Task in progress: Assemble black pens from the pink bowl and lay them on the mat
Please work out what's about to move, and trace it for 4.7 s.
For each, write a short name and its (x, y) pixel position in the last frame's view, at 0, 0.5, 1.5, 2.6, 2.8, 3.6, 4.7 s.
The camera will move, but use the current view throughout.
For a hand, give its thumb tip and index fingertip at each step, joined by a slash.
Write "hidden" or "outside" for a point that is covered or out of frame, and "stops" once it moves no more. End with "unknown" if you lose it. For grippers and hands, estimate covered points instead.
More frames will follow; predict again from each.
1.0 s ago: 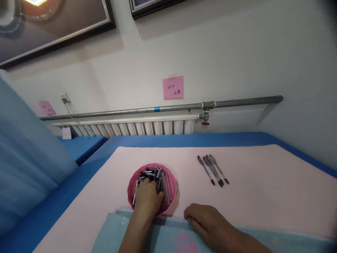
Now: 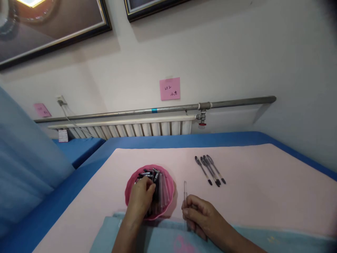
clear pen barrel: (186, 202) (185, 202) (185, 169) (191, 163) (191, 164) (187, 169) (156, 205)
black ink refill: hidden hidden (153, 172) (169, 182) (171, 182) (156, 173) (139, 171)
left hand: (155, 183)/(156, 187) (158, 189)/(157, 194) (153, 177)/(152, 174) (168, 185)/(165, 189) (169, 186)/(166, 189) (157, 176)/(155, 181) (139, 168)/(137, 164)
right hand: (184, 210)/(187, 213) (184, 211)/(186, 214) (188, 178)/(188, 182) (188, 159)/(190, 165) (187, 160)/(189, 167) (182, 168)/(183, 172) (160, 216)/(163, 218)

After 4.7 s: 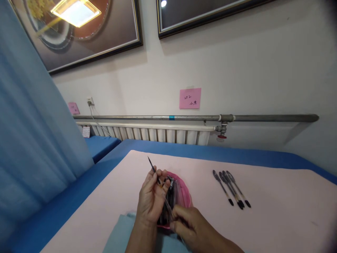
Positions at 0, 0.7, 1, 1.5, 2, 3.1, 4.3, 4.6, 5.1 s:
clear pen barrel: (172, 214) (171, 212) (176, 210) (193, 191) (195, 188) (174, 203) (179, 208) (182, 211) (197, 187)
black ink refill: (156, 176) (157, 175) (168, 176) (198, 182) (200, 182) (170, 194) hidden hidden hidden
black rubber pen grip: hidden hidden hidden hidden hidden (160, 177) (173, 184) (175, 189) (196, 172)
left hand: (157, 173)/(155, 168) (159, 173)/(156, 168) (164, 174)/(165, 171) (142, 174)/(141, 172) (160, 186)/(166, 185) (160, 174)/(160, 175) (173, 182)/(172, 182) (177, 184)/(175, 185) (170, 195)/(170, 195)
right hand: (175, 226)/(178, 229) (174, 224)/(176, 228) (173, 214)/(176, 218) (190, 184)/(193, 192) (192, 184)/(193, 190) (175, 215)/(180, 219) (175, 207)/(183, 215) (175, 204)/(184, 211) (191, 182)/(192, 188)

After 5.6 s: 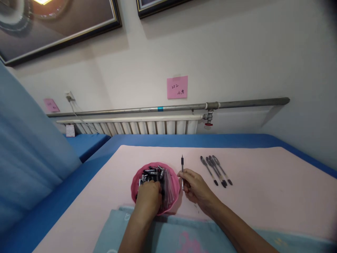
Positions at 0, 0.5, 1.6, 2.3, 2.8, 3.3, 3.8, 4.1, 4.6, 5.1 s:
clear pen barrel: (182, 175) (182, 175) (185, 172) (187, 172) (184, 172) (184, 173) (184, 173) (185, 172) (191, 172) (190, 172)
black rubber pen grip: (182, 161) (181, 161) (200, 170) (199, 168) (196, 167) (196, 166) (193, 167) (195, 165) (192, 159) (192, 159)
small black pen end cap: hidden hidden (169, 175) (171, 175) (169, 179) (171, 180) (171, 183) (173, 182) (189, 185) (188, 186)
left hand: (158, 194)/(162, 195) (163, 187)/(165, 187) (169, 173)/(165, 175) (166, 168)/(169, 176) (167, 170)/(170, 179) (170, 172)/(174, 183) (172, 174)/(175, 187) (165, 173)/(162, 180) (135, 175)/(138, 177) (141, 180)/(146, 178)
right hand: (178, 172)/(183, 179) (178, 172)/(183, 180) (179, 171)/(180, 171) (180, 167)/(181, 173) (178, 169)/(179, 174) (178, 169)/(180, 176) (177, 171)/(178, 177) (181, 168)/(182, 174) (185, 167)/(187, 173) (183, 167)/(187, 174)

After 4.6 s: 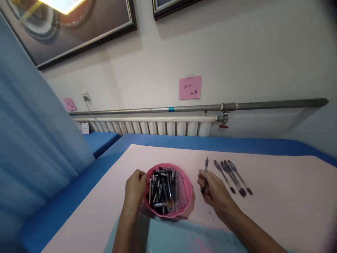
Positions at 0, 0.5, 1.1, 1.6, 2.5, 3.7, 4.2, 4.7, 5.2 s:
clear pen barrel: (205, 176) (204, 177) (203, 177) (178, 197) (183, 201) (181, 191) stops
black rubber pen grip: (206, 163) (206, 163) (205, 163) (169, 184) (171, 183) (172, 178) stops
small black pen end cap: (203, 190) (201, 191) (200, 191) (200, 200) (199, 224) hidden hidden hidden hidden
left hand: (146, 175)/(148, 177) (151, 180)/(156, 178) (153, 177)/(156, 179) (162, 167)/(160, 170) (167, 173)/(166, 172) (166, 167)/(170, 169) (167, 168)/(169, 170) (168, 168)/(171, 170) (168, 169)/(172, 172)
right hand: (198, 171)/(200, 177) (197, 171)/(200, 178) (197, 170)/(199, 178) (173, 201)/(183, 211) (176, 196)/(183, 206) (176, 190)/(179, 201) unknown

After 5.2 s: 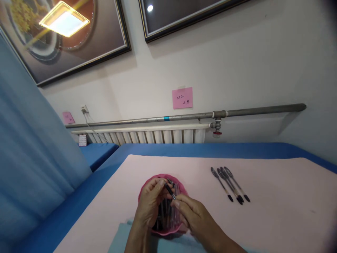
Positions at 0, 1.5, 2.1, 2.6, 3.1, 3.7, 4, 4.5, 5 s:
clear pen barrel: (179, 203) (176, 204) (177, 204) (179, 207) (189, 223) (198, 236) (196, 233) stops
black rubber pen grip: (168, 189) (166, 192) (165, 191) (168, 190) (181, 208) (184, 214) (185, 212) stops
small black pen end cap: hidden hidden (192, 222) (194, 227) (203, 250) outside outside stops
silver pen tip cone: (165, 183) (155, 179) (155, 179) (163, 181) (166, 185) (161, 179) (168, 181) (172, 185) hidden
left hand: (164, 180)/(168, 182) (155, 176)/(154, 177) (155, 177)/(154, 177) (163, 179)/(163, 181) (167, 181)/(168, 183) (162, 177)/(160, 179) (169, 181)/(170, 181) (174, 184)/(175, 184) (177, 185)/(176, 188)
right hand: (173, 199)/(179, 212) (173, 198)/(170, 200) (178, 190)/(171, 195) (175, 195)/(170, 192) (173, 195)/(168, 199) (177, 201)/(176, 207) (177, 197)/(178, 205) (177, 196)/(176, 202) (179, 195)/(182, 205)

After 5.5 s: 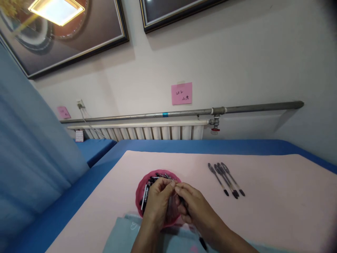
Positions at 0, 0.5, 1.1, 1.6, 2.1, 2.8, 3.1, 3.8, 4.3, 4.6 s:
clear pen barrel: (192, 224) (189, 207) (175, 190) (171, 188) (172, 187) (171, 189) (180, 182) (192, 190) stops
black rubber pen grip: (183, 202) (176, 189) (163, 179) (158, 177) (158, 177) (159, 179) (169, 169) (182, 175) (180, 177) (180, 177)
small black pen end cap: (203, 244) (200, 224) (190, 209) (184, 198) hidden hidden hidden hidden hidden hidden
silver pen tip cone: hidden hidden (158, 175) (153, 174) (154, 174) (155, 175) (166, 164) (178, 169) (176, 171) (176, 172)
left hand: (176, 180)/(175, 184) (174, 180)/(173, 183) (160, 173)/(159, 177) (155, 172)/(154, 175) (156, 172)/(155, 175) (157, 172)/(156, 176) (150, 172)/(151, 175) (161, 182)/(163, 180) (156, 186)/(156, 182) (154, 185)/(152, 176)
right hand: (174, 186)/(175, 193) (181, 196)/(182, 186) (177, 190)/(177, 198) (175, 195)/(175, 194) (177, 192)/(179, 201) (175, 196)/(177, 202) (180, 187)/(180, 192) (193, 192)/(195, 200) stops

